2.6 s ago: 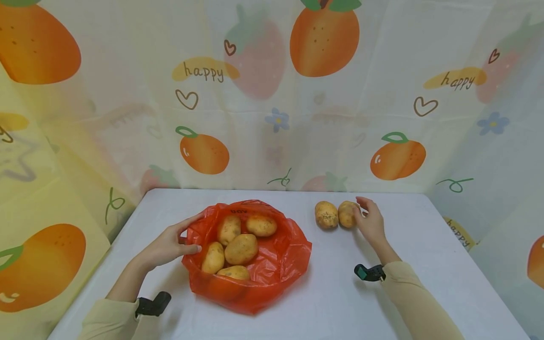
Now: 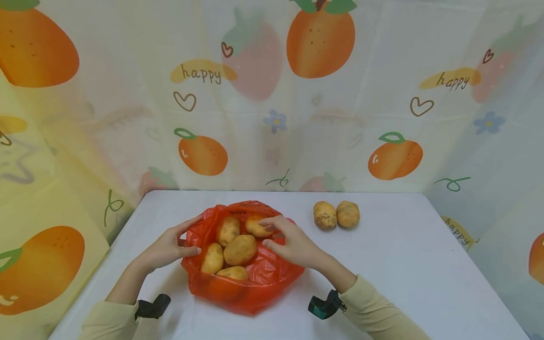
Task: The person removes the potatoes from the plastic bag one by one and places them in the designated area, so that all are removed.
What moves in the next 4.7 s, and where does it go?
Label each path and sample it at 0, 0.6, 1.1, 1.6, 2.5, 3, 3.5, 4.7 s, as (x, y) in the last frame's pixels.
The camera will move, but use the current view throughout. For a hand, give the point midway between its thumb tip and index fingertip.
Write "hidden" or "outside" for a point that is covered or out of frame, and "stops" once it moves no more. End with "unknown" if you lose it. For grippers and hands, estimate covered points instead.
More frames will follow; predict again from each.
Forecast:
right hand: (257, 233) (246, 248) (236, 265) (233, 273) (229, 280) (228, 281) (225, 280) (234, 275)

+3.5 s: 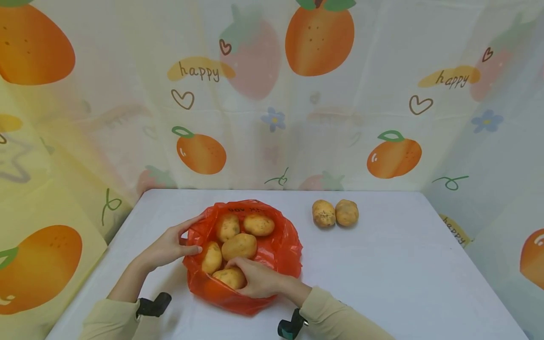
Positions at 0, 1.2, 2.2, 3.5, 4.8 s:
yellow potato: (230, 279) (238, 275) (248, 265) (281, 235) (325, 218)
right hand: (224, 279) (233, 274) (244, 262) (279, 234) (322, 218)

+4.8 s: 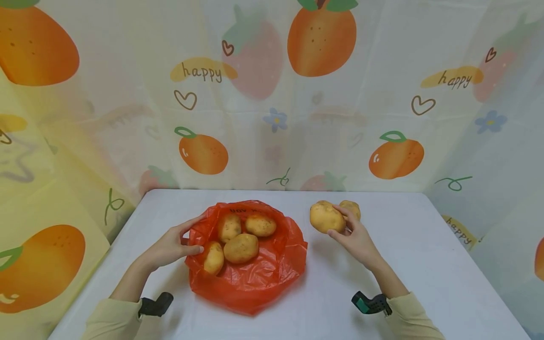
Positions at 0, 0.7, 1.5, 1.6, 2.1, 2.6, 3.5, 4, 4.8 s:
yellow potato: (327, 218) (349, 212) (371, 213) (373, 214) (378, 218) stops
right hand: (324, 218) (344, 211) (367, 211) (369, 212) (374, 215) stops

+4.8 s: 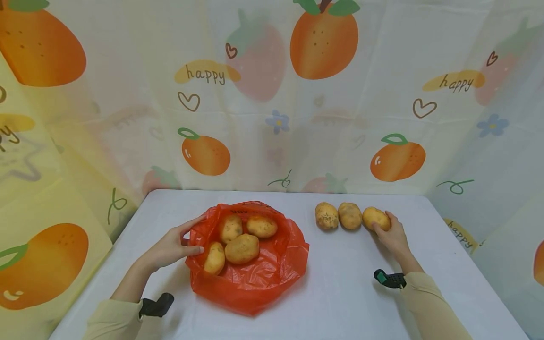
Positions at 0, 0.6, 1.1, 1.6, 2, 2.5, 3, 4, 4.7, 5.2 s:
right hand: (375, 217) (379, 213) (370, 205) (355, 199) (339, 199) (319, 201) (303, 205) (264, 214) (246, 219) (241, 228)

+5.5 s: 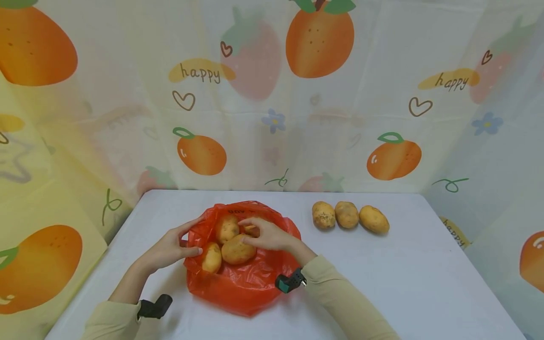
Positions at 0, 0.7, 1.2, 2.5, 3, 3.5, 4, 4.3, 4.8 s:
yellow-brown potato: (239, 249) (238, 248) (238, 251) (241, 253) (243, 249) (245, 243) (255, 235) (265, 229) (284, 223)
right hand: (236, 231) (234, 239) (235, 246) (236, 248) (238, 245) (240, 239) (251, 233) (263, 227) (280, 222)

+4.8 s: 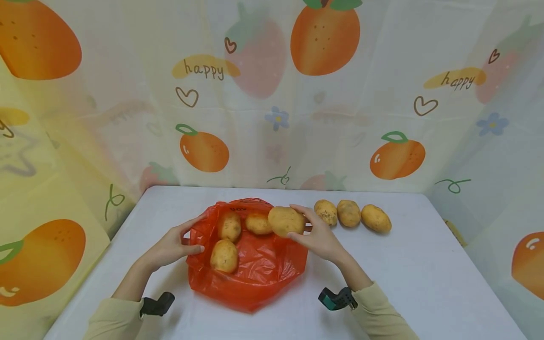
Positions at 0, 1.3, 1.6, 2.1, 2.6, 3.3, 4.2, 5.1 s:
yellow-brown potato: (286, 222) (325, 228) (328, 233) (334, 237) (341, 238) (344, 237) (342, 237) (338, 236)
right hand: (283, 220) (320, 226) (324, 230) (328, 234) (336, 235) (339, 233) (340, 233) (339, 225)

